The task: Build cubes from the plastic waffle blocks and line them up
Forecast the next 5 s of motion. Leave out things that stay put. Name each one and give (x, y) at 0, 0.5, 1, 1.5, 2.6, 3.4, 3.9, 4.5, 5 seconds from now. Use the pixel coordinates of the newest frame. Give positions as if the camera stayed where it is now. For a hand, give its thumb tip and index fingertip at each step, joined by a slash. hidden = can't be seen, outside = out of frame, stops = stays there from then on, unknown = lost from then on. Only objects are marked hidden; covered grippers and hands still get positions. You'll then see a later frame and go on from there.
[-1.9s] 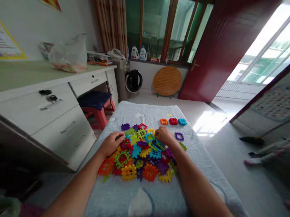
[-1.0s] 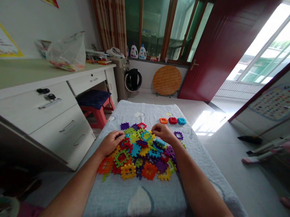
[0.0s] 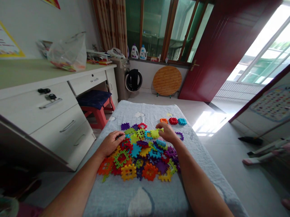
lime green solid waffle block: (155, 133) (163, 123) (160, 131) (157, 118) (156, 121) stops
lime green frame waffle block: hidden (160, 132) (161, 133) (158, 120) hidden hidden hidden hidden hidden
orange waffle block: hidden (169, 137) (169, 137) (169, 137) (169, 137) (163, 119) stops
right hand: (161, 133)/(156, 130) (162, 128)/(162, 120) (161, 136)/(159, 127) (158, 123)/(157, 116) (162, 123)/(160, 116) (164, 123)/(162, 118) (165, 121)/(162, 114) (179, 139)/(177, 133) (181, 130)/(180, 126)

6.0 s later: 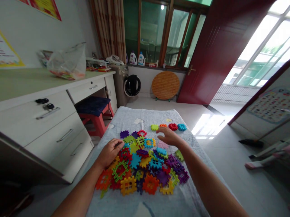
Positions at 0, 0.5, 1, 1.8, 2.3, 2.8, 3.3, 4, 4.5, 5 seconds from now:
purple frame waffle block: (179, 140) (179, 142) (179, 142) (179, 142) (179, 142) (166, 129) (146, 127) stops
red frame waffle block: (142, 133) (143, 135) (148, 128) (173, 125) stops
right hand: (160, 136)/(156, 133) (146, 139)/(142, 134) (150, 134)/(147, 127) (174, 128)/(173, 123) (177, 134)/(175, 129) (165, 134)/(163, 127) (146, 132)/(145, 126) (156, 131)/(153, 126) (156, 132)/(152, 126) (154, 132)/(150, 124)

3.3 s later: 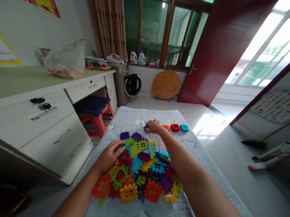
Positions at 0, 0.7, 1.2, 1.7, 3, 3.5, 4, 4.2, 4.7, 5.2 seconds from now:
purple solid waffle block: (136, 137) (136, 137) (136, 137) (136, 137) (133, 126) (134, 132) (145, 127) (145, 128) (144, 128) hidden
right hand: (147, 134)/(146, 127) (157, 133)/(154, 127) (157, 133)/(153, 127) (156, 133)/(151, 124) (137, 126)/(135, 124) (136, 137)/(133, 129) (147, 131)/(145, 124) (147, 133)/(145, 126) (147, 134)/(145, 126) (127, 136)/(126, 130)

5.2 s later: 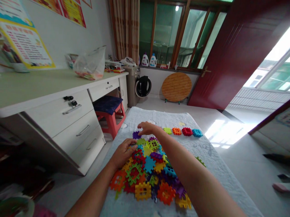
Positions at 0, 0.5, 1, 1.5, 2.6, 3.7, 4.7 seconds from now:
purple waffle block: (136, 135) (145, 127) (146, 132) (158, 128) stops
light blue waffle block: (163, 149) (163, 149) (163, 149) (163, 149) (163, 149) (174, 148) (175, 147)
right hand: (140, 135)/(138, 129) (148, 127)/(146, 126) (147, 137)/(145, 129) (159, 132)/(157, 125) (161, 134)/(158, 125) (176, 155)/(176, 152) (175, 154)/(173, 144)

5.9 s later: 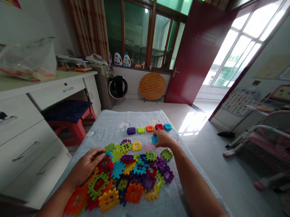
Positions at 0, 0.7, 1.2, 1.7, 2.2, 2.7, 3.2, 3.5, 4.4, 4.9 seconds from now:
light blue waffle block: (155, 139) (167, 125) stops
green window waffle block: (151, 156) (151, 156) (151, 156) (151, 156) (159, 144) (159, 146) (159, 146) (160, 146) (159, 145) (146, 150)
green waffle block: (167, 155) (167, 155) (167, 155) (167, 155) (167, 155) (166, 153) (159, 144) (159, 145) (159, 144) (146, 147)
left hand: (105, 155)/(106, 152) (105, 156)/(106, 152) (105, 156)/(105, 152) (106, 156)/(105, 151) (105, 156)/(105, 152) (106, 156)/(105, 151) (104, 155)/(104, 151) (104, 155)/(104, 150) (108, 153)/(106, 145) (146, 158)/(148, 143)
right hand: (156, 146)/(154, 137) (169, 128)/(166, 122) (170, 128)/(167, 119) (158, 153)/(157, 147) (161, 150)/(156, 142) (169, 159)/(168, 151) (164, 142)/(163, 142) (164, 149)/(161, 142) (161, 150)/(158, 137) (148, 156)/(148, 138)

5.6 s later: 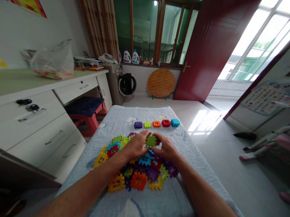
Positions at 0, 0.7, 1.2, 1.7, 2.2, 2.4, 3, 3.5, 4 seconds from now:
green window waffle block: (151, 142) (128, 123) (128, 125) stops
green waffle block: (151, 140) (128, 122) stops
lime green window waffle block: (132, 140) (132, 140) (132, 140) (132, 140) (132, 140) (132, 140) (132, 140) (140, 137) (143, 140)
left hand: (148, 146)/(153, 136) (127, 128)/(128, 121) (126, 131)/(127, 122) (126, 128)/(129, 124) (125, 129)/(129, 123) (125, 129)/(130, 121) (132, 138)/(132, 135) (140, 145)/(140, 135) (115, 137)/(119, 133)
right hand: (152, 149)/(152, 136) (161, 140)/(160, 129) (163, 139)/(162, 132) (163, 139)/(161, 132) (163, 139)/(161, 133) (164, 139)/(161, 133) (163, 140)/(161, 134) stops

